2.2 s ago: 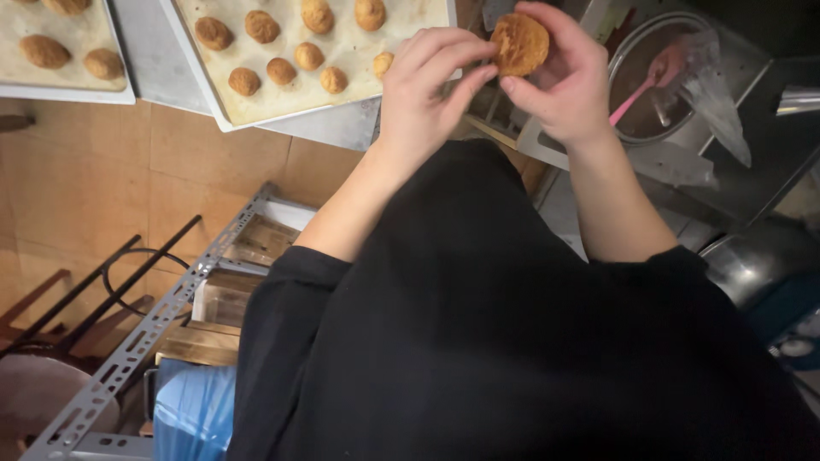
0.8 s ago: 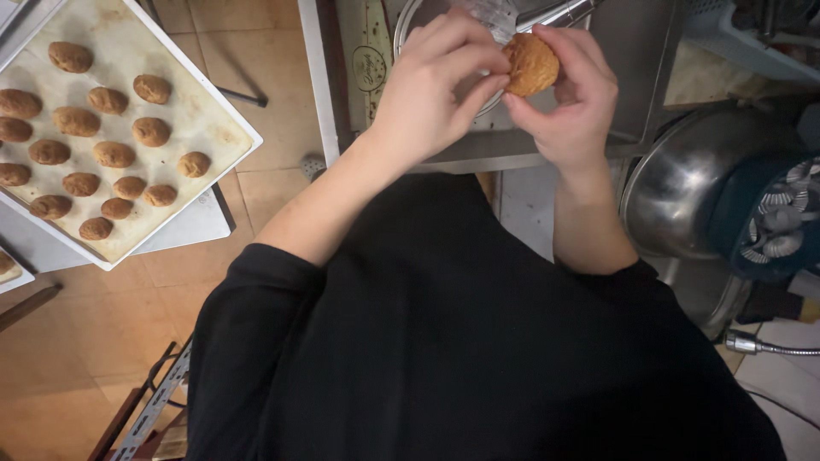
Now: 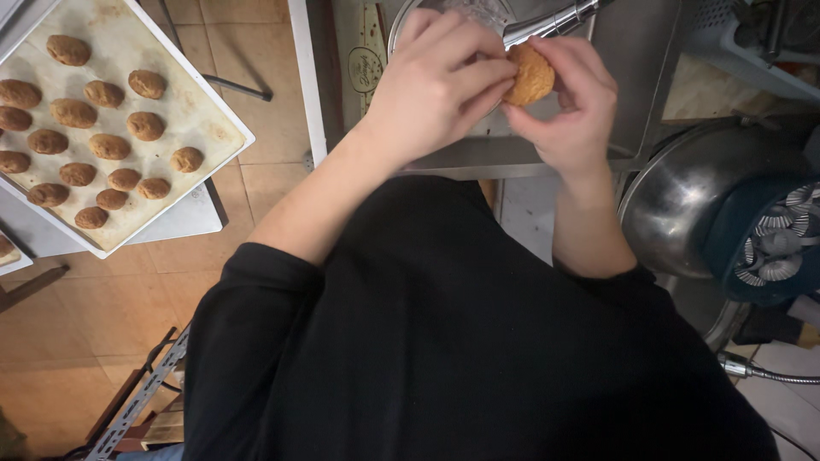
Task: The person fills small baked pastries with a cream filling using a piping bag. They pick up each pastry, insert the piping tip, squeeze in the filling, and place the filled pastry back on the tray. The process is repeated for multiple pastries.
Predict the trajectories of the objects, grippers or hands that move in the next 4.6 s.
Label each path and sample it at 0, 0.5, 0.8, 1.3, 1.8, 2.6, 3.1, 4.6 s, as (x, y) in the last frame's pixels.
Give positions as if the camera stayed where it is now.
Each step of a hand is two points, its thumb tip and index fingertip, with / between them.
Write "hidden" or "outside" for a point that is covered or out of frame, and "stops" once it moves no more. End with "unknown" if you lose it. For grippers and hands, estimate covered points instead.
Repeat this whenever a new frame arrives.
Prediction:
round golden-brown pastry: (527, 74) (530, 76) (537, 75) (528, 88) (529, 92) (529, 94) (547, 79) (542, 78)
left hand: (498, 87)/(510, 69) (484, 68)/(486, 54) (498, 85)/(508, 63) (494, 80)/(497, 70) (500, 85)/(498, 74) (499, 87)/(494, 78) (500, 94)/(505, 77) (502, 105)/(507, 87)
right hand: (503, 101)/(532, 38) (510, 107)/(540, 42) (516, 104)/(543, 38) (511, 117)/(531, 54) (513, 119)/(533, 56) (513, 121)/(529, 63) (529, 112)/(555, 41) (520, 106)/(545, 44)

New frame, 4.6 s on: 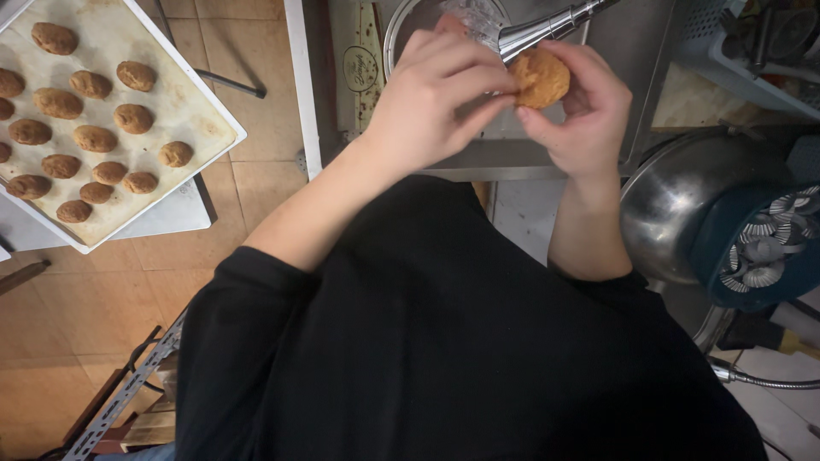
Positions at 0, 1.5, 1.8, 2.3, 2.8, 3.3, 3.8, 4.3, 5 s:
round golden-brown pastry: (539, 78) (530, 83) (534, 89) (526, 103) (523, 105) (518, 109) (546, 92) (540, 89) (542, 63)
left hand: (499, 104)/(504, 86) (491, 112)/(487, 100) (490, 94)/(500, 77) (492, 107)/(497, 96) (489, 100)/(492, 85) (488, 109)/(491, 98) (491, 96)/(494, 84) (505, 96)/(501, 87) (472, 82)/(471, 61)
right hand: (517, 106)/(543, 44) (510, 113)/(537, 50) (512, 127)/(543, 55) (501, 142)/(528, 73) (499, 143)/(525, 74) (495, 144)/(518, 79) (524, 133)/(555, 60) (512, 122)/(555, 57) (528, 96)/(545, 34)

